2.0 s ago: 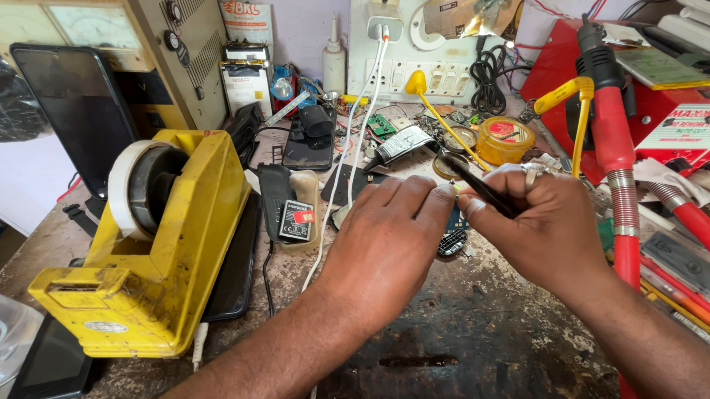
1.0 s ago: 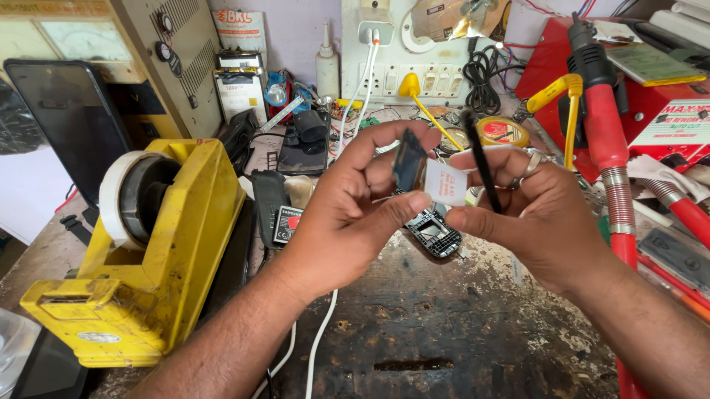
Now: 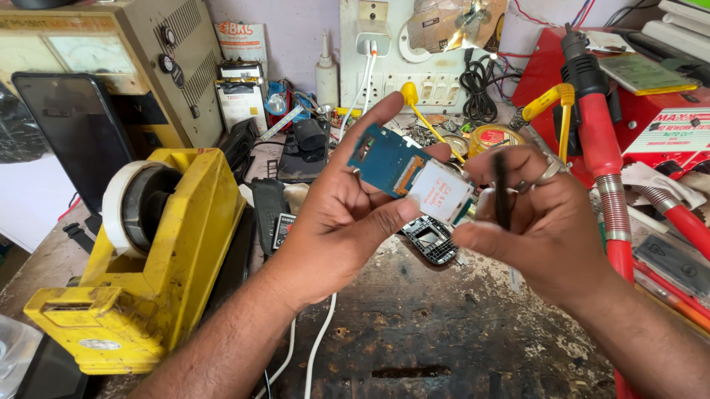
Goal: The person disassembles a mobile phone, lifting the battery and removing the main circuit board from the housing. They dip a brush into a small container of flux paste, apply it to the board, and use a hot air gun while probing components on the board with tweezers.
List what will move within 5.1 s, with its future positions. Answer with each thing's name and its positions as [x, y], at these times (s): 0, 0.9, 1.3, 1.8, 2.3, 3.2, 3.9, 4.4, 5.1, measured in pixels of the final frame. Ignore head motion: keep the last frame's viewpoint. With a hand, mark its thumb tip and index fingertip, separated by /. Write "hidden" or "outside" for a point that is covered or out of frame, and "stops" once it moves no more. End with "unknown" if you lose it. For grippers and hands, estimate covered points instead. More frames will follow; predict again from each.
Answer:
blue phone circuit board: [410, 175] [447, 194] [450, 196] [453, 197] [451, 199] [441, 203] [443, 204] [452, 202] [431, 203]
black tweezers: [500, 194] [540, 162] [540, 163] [539, 166] [536, 166] [512, 194] [511, 182] [523, 182] [478, 189]
left hand: [415, 207]/[391, 100] [422, 208]/[432, 146] [421, 211]/[435, 148] [426, 216]/[444, 154] [423, 214]/[442, 150] [414, 208]/[433, 166] [419, 211]/[438, 163] [424, 210]/[450, 170] [448, 257]/[428, 163]
right hand: [467, 224]/[472, 180] [489, 198]/[478, 186] [489, 203]/[483, 188] [491, 210]/[489, 193] [491, 211]/[487, 192] [474, 220]/[474, 208] [473, 217]/[473, 210] [482, 218]/[496, 222] [458, 227]/[455, 215]

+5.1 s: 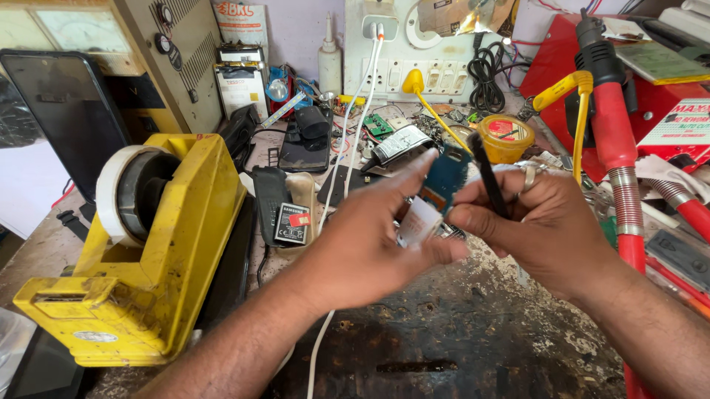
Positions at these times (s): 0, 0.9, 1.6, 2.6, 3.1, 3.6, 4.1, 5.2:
blue phone circuit board: [437, 194] [423, 211] [393, 196] [418, 219] [400, 196] [413, 179] [419, 161] [407, 225]
black tweezers: [489, 180] [484, 182] [466, 188] [485, 212] stops
white and orange toothbrush: hidden hidden hidden [556, 231] [480, 196] [459, 217] [506, 177] [482, 247]
left hand: [455, 250]/[435, 152] [409, 188]/[452, 204] [387, 174]/[412, 190] [414, 201]/[449, 195] [370, 139]/[429, 161] [376, 145]/[414, 167] [395, 158]/[424, 139] [389, 185]/[363, 148]
right hand: [464, 219]/[460, 207] [487, 202]/[493, 181] [476, 205]/[483, 190] [535, 189]/[529, 165] [475, 193]/[458, 166] [461, 217]/[432, 189] [507, 166]/[498, 130] [444, 261]/[441, 243]

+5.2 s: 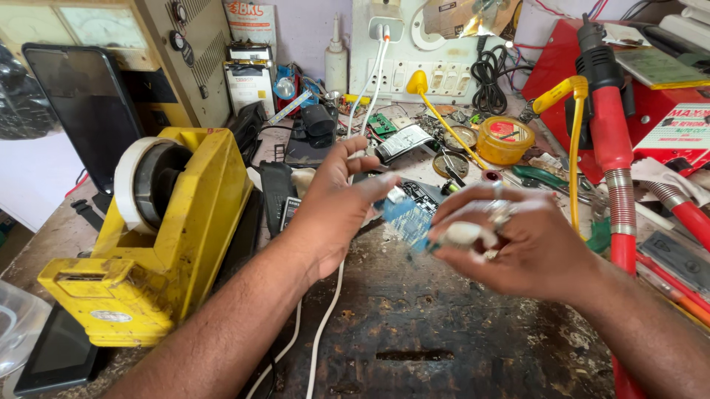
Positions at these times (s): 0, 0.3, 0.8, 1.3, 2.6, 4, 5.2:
blue phone circuit board: [408, 222] [387, 273] [402, 287] [423, 282] [411, 289] stops
black tweezers: [485, 208] [485, 208] [485, 208] [485, 208] [485, 208] [466, 108] [531, 228]
white and orange toothbrush: [479, 238] [522, 194] [548, 189] [574, 248] stops
yellow flux jar: [504, 142] [504, 142] [504, 142] [498, 142] [379, 180] [395, 158] [376, 180]
yellow jar lid with red label: [505, 131] [505, 131] [505, 131] [501, 130] [424, 171] hidden [414, 182]
left hand: [392, 182]/[367, 146] [407, 236]/[409, 186] [436, 317]/[448, 221] [441, 312]/[484, 233] [413, 207]/[340, 116] [426, 204]/[353, 93] [387, 221]/[392, 191]
right hand: [444, 257]/[441, 239] [486, 196]/[496, 177] [531, 196]/[558, 134] [493, 145]/[530, 133] [421, 173]/[443, 154] [456, 115]/[473, 121] [528, 238]/[532, 226]

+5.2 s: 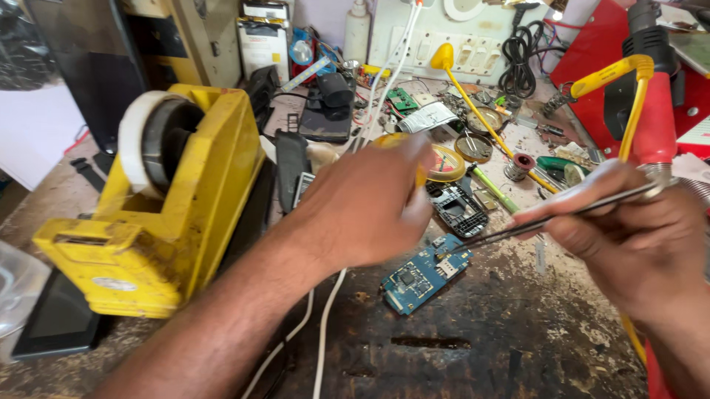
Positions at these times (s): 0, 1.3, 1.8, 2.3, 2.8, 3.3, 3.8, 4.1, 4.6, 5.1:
blue phone circuit board: [425, 274] [437, 264] [441, 264] [435, 268] stops
black tweezers: [555, 218] [516, 236] [517, 224] [463, 171] [364, 79] [342, 77] [355, 99] [363, 111] [363, 116] [368, 107]
red and black hot air gun: [652, 89] [652, 89] [652, 89] [652, 89] [637, 93] [688, 68] outside outside outside outside
left hand: [403, 202]/[409, 171] [400, 308]/[379, 258] [424, 302]/[393, 244] [443, 226]/[418, 215] [409, 119]/[402, 112] [383, 103]/[366, 96] [382, 118]/[366, 119] [389, 132]/[376, 125] [382, 138]/[373, 132] [390, 131]/[380, 128]
right hand: [550, 229]/[556, 216] [511, 251]/[505, 239] [519, 238]/[516, 222] outside/[688, 122] [683, 140]/[600, 140] outside/[704, 67] outside outside outside outside

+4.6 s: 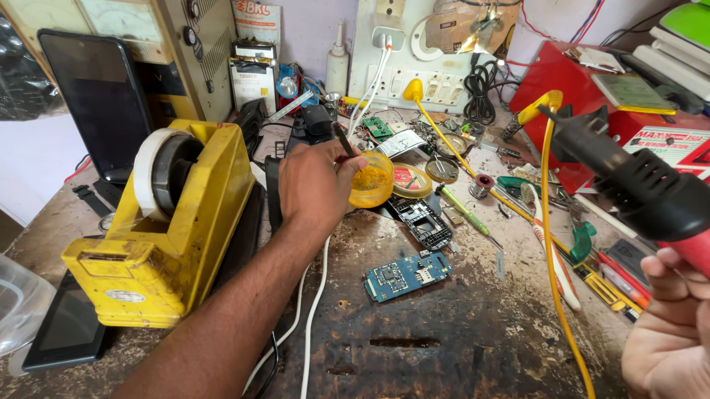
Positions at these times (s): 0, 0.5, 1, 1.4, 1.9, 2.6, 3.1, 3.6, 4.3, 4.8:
black tweezers: [345, 142] [348, 135] [387, 157] [361, 219] [372, 223] [379, 228] [379, 228] [378, 226] [349, 198] [361, 211]
red and black hot air gun: [679, 216] [689, 193] [601, 140] [488, 162] [477, 167] [463, 174] [459, 173] [457, 174] [447, 176] [457, 163]
left hand: [362, 162]/[354, 156] [369, 156]/[360, 153] [404, 209]/[393, 193] [382, 241]/[374, 239] [395, 249]/[384, 243] [401, 257]/[391, 250] [402, 256]/[391, 250] [401, 258]/[386, 254] [373, 222]/[361, 220] [384, 237]/[372, 232]
right hand: [709, 303]/[678, 274] outside/[682, 255] [648, 110]/[581, 115] [554, 114]/[508, 117] [535, 145]/[501, 138] [509, 149]/[484, 140] [502, 146]/[479, 139] [500, 145]/[481, 138] [486, 146]/[469, 115] [490, 127]/[486, 99]

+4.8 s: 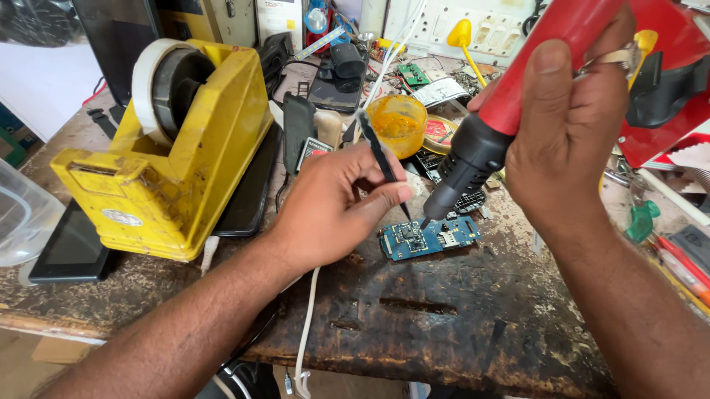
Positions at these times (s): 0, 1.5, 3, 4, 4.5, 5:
black tweezers: [384, 164] [360, 83] [383, 176] [383, 172] [374, 171] [370, 171]
red and black hot air gun: [505, 111] [583, 76] [520, 105] [528, 99] stops
left hand: [406, 194]/[394, 188] [379, 102]/[364, 97] [402, 202]/[390, 197] [406, 196]/[391, 192] [399, 196]/[387, 191] [391, 198]/[379, 193]
right hand: [554, 66]/[553, 32] [673, 45]/[653, 18] [585, 72]/[564, 53] [595, 69]/[589, 35] [592, 76]/[583, 43] [592, 75]/[587, 33]

